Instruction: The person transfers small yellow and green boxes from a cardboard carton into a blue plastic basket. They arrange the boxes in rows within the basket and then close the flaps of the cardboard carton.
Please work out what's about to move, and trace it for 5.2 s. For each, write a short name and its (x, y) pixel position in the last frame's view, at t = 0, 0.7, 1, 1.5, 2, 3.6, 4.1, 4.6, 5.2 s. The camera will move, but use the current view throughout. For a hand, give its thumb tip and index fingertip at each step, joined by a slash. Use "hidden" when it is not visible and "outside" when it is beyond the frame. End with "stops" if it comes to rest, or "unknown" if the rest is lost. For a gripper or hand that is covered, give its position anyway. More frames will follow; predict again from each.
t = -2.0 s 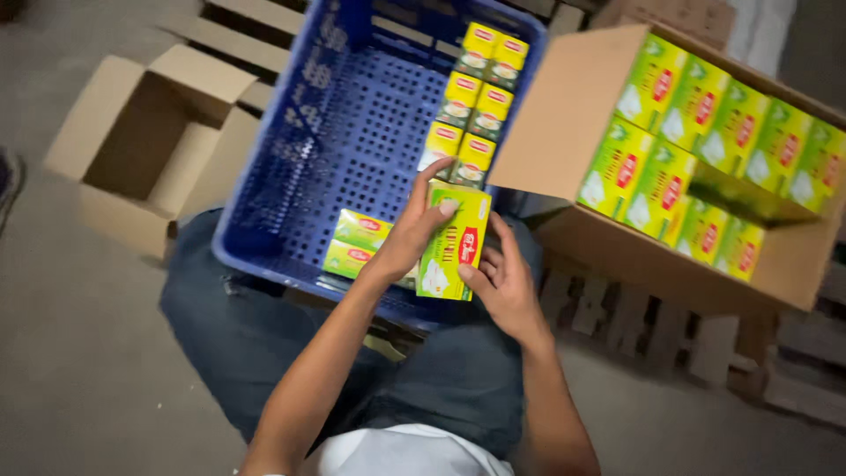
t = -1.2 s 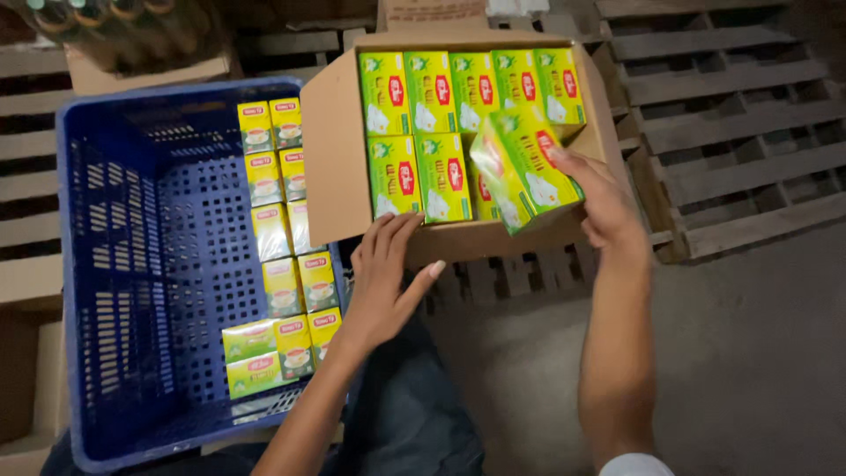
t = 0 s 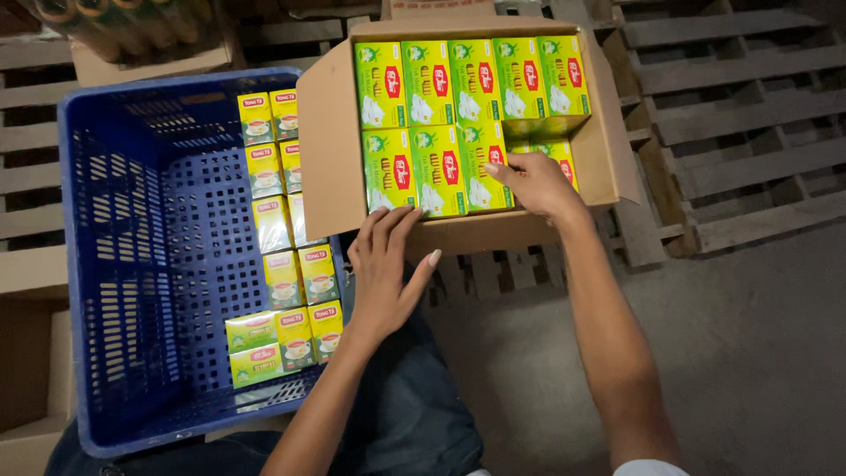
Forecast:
green and yellow tea box: (251, 331) (251, 331) (251, 331) (251, 331) (251, 331) (269, 328) (253, 322) (200, 317) (302, 286)
left hand: (439, 261)/(423, 217) (433, 265)/(421, 219) (431, 266)/(421, 222) (431, 274)/(422, 226) (356, 290)/(343, 255) (269, 305)/(259, 310) (267, 334)/(231, 297) (201, 331)/(149, 301) (295, 271)/(245, 220)
right hand: (493, 174)/(501, 170) (507, 163)/(500, 170) (521, 162)/(513, 167) (554, 160)/(541, 167) (539, 170)/(539, 194) unknown

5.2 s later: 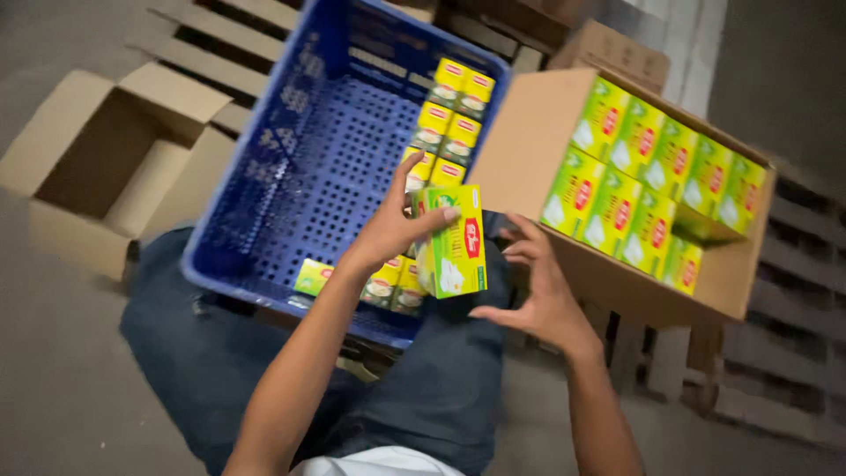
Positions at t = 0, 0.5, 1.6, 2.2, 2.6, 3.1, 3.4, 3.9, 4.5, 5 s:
green and yellow tea box: (452, 241) (560, 289) (744, 266) (718, 253) (698, 252) (694, 252) (683, 250) (692, 251) stops
left hand: (460, 226)/(427, 161) (576, 282)/(550, 209) (587, 287)/(604, 240) (585, 288)/(599, 244) (584, 290)/(598, 246) (579, 292)/(598, 249) (580, 292)/(598, 249) (573, 294)/(591, 251) (569, 296)/(588, 255) (562, 307)/(583, 266)
right hand: (474, 318)/(507, 257) (520, 365)/(563, 316) (703, 305)/(698, 235) (662, 313)/(674, 222) (658, 279)/(672, 229) (655, 265)/(668, 261) (671, 265)/(664, 264) (687, 259)/(674, 258) (705, 260)/(699, 258) (661, 268)/(655, 257)

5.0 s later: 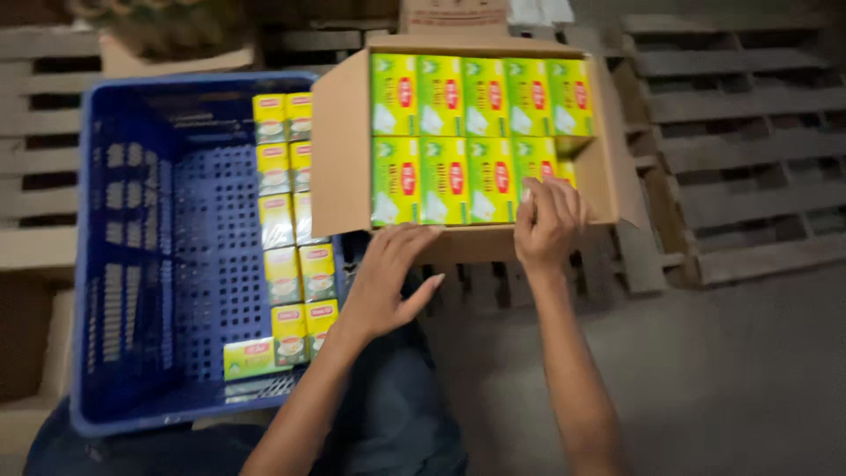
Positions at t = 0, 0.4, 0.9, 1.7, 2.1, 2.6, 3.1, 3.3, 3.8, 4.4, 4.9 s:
green and yellow tea box: (249, 357) (249, 357) (291, 361) (280, 346) (257, 303) (219, 288) (312, 318) (356, 323) (543, 233) (615, 185) (595, 170)
left hand: (441, 285)/(439, 238) (253, 295)/(237, 271) (276, 381)/(280, 361) (276, 342)/(258, 328) (238, 298)/(236, 303) (182, 286)/(176, 249) (291, 259)/(305, 219) (341, 252)/(347, 219) (422, 242)/(420, 207) (427, 232)/(424, 209) (430, 235)/(425, 217)
right hand: (529, 199)/(525, 190) (446, 233)/(453, 199) (509, 221)/(512, 196) (378, 242)/(404, 199) (413, 251)/(430, 210) (432, 219)/(440, 198) (360, 372)/(363, 326) (374, 386)/(388, 332) (575, 298)/(559, 189) (618, 228)/(586, 175) (589, 238)/(560, 179)

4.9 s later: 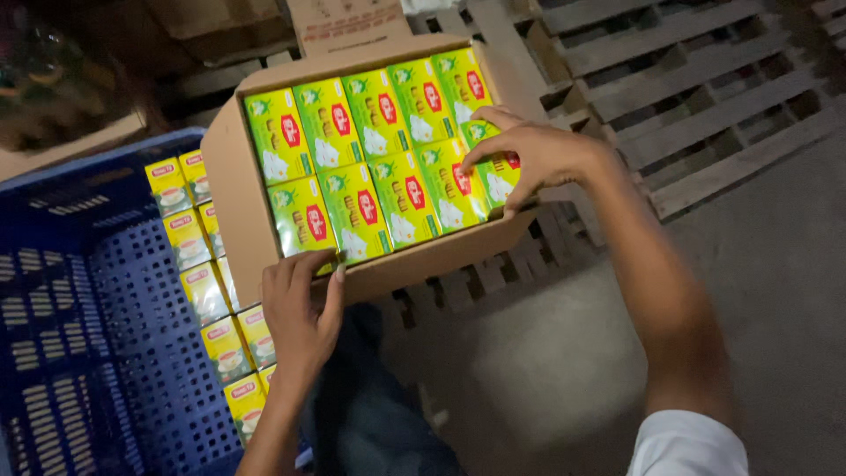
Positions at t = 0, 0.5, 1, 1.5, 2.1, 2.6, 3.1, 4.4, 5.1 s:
white cardboard carton with red logos: (386, 161) (386, 161) (386, 161) (386, 161) (386, 161) (386, 161) (400, 164) (396, 166) (402, 158)
left hand: (342, 281)/(332, 263) (346, 286)/(335, 265) (374, 213)/(341, 165) (369, 203)/(346, 159) (355, 191)/(343, 151) (350, 236)/(331, 195) (276, 310)/(227, 306) (360, 324)/(309, 294) (333, 306)/(317, 303)
right hand: (509, 234)/(465, 181) (462, 204)/(463, 163) (419, 183)/(428, 126) (409, 169)/(407, 125) (377, 174)/(379, 133) (494, 165)/(496, 144) (539, 225)/(552, 234) (524, 233)/(529, 219) (453, 243)/(464, 203)

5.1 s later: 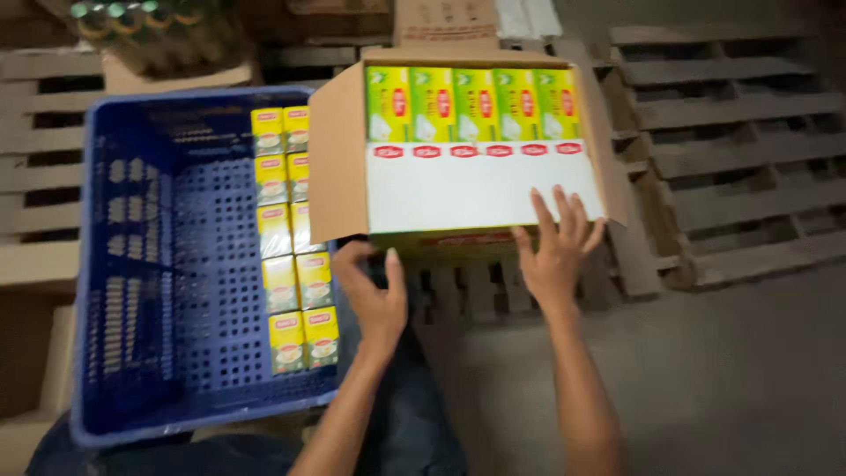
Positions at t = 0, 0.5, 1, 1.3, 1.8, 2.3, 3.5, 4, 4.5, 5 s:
white cardboard carton with red logos: (478, 152) (476, 150) (470, 154) (477, 157) (472, 150) (476, 150) (481, 153) (502, 149) (503, 138) (506, 141)
left hand: (393, 263)/(380, 256) (415, 234)/(375, 192) (426, 241)/(424, 210) (426, 242)/(424, 211) (429, 236)/(426, 212) (405, 171)/(399, 144) (406, 158)/(350, 150) (450, 213)/(391, 227) (422, 198)/(389, 197) (441, 236)/(445, 189)
right hand: (513, 234)/(531, 201) (513, 236)/(535, 201) (519, 242)/(548, 219) (614, 247)/(615, 246) (569, 210)/(565, 195) (552, 151)/(563, 127) (580, 127)/(614, 138) (555, 126)/(552, 92) (492, 165)/(527, 127) (529, 159)/(539, 125)

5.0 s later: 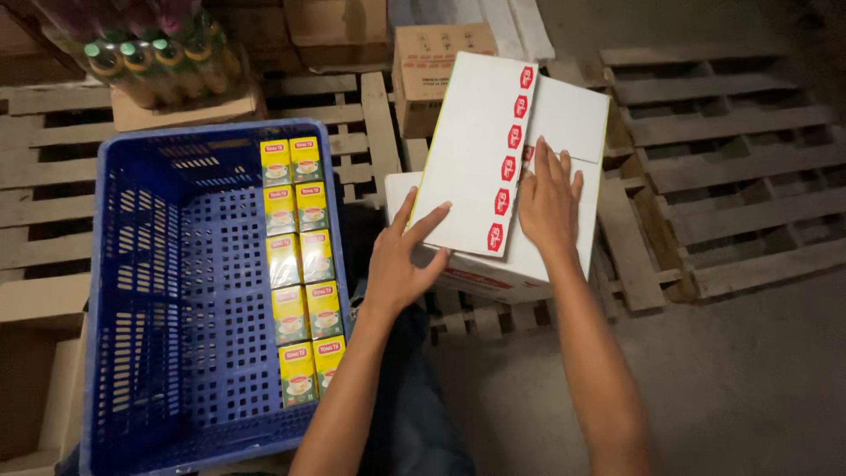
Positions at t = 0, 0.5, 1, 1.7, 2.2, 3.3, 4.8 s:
white cardboard carton with red logos: (509, 165) (513, 167) (512, 169) (510, 171) (506, 173) (519, 162) (586, 223)
left hand: (447, 261)/(450, 214) (463, 219)/(457, 190) (466, 210)/(452, 171) (471, 210)/(449, 144) (471, 203)/(449, 137) (483, 143)/(457, 106) (565, 228)/(525, 205)
right hand: (531, 182)/(540, 149) (498, 182)/(523, 154) (521, 198)/(604, 163) (545, 188)/(588, 154) (551, 187)/(588, 152) (575, 209)/(585, 174) (660, 224)/(628, 212)

